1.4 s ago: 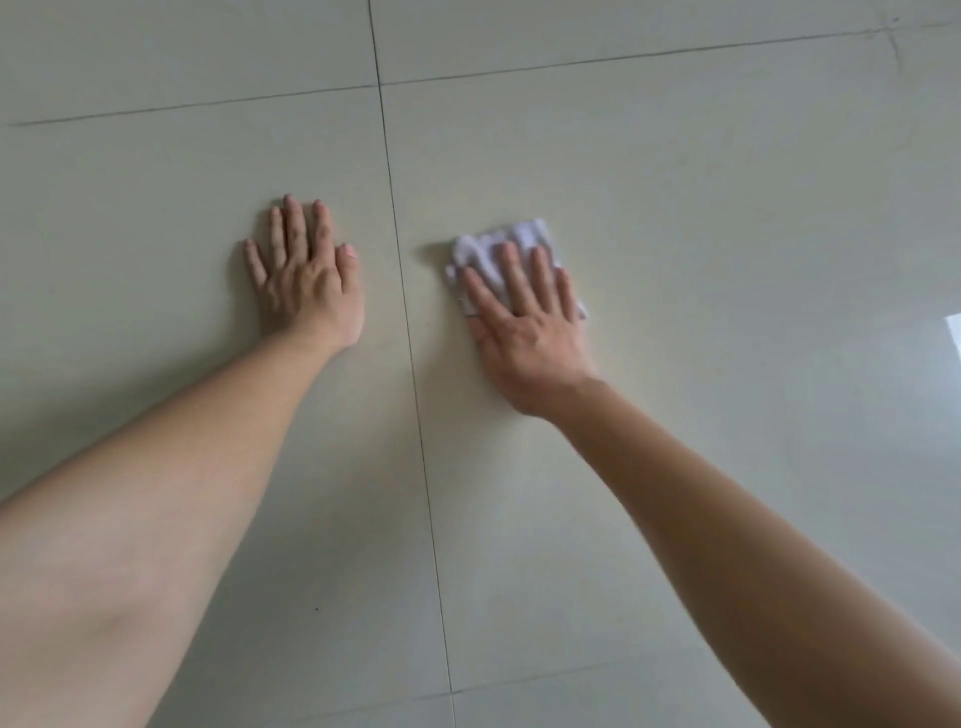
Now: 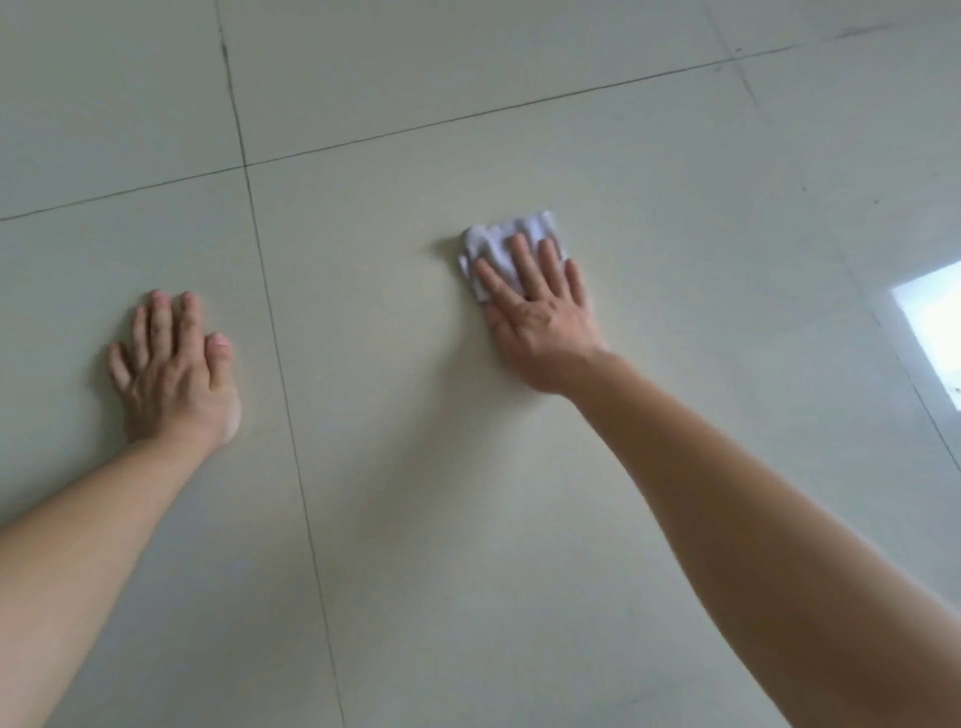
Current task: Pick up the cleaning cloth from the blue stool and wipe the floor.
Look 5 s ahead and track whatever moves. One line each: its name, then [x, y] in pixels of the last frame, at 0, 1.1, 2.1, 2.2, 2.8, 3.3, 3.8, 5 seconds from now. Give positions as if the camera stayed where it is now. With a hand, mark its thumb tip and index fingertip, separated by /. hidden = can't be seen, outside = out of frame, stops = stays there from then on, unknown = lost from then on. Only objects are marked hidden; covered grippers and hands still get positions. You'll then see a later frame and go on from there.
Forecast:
small pale gray cleaning cloth: [514, 257] [555, 94] [916, 446] [954, 506] [515, 610] [940, 427] [603, 218] hidden
left hand: [216, 337]/[186, 302] [463, 256]/[422, 224] [432, 239]/[390, 237] [425, 255]/[388, 251] [459, 419]/[446, 364] [412, 395]/[361, 351] [394, 401]/[364, 354] unknown
right hand: [491, 300]/[482, 254] [542, 133]/[528, 105] [845, 455]/[883, 416] [870, 502]/[915, 467] [509, 687]/[505, 621] [865, 414]/[911, 392] [570, 257]/[574, 215] unknown

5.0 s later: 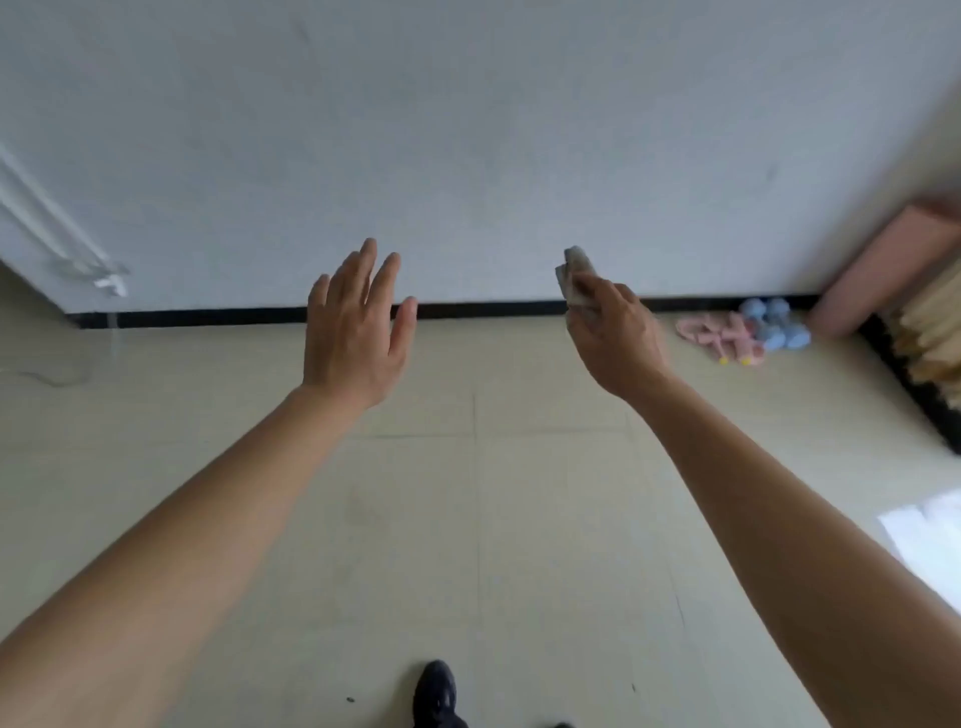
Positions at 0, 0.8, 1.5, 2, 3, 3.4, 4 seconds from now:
small pale gray cleaning cloth: [578, 282] outside outside outside outside outside outside
right hand: [576, 312]/[576, 278] outside outside outside outside outside outside

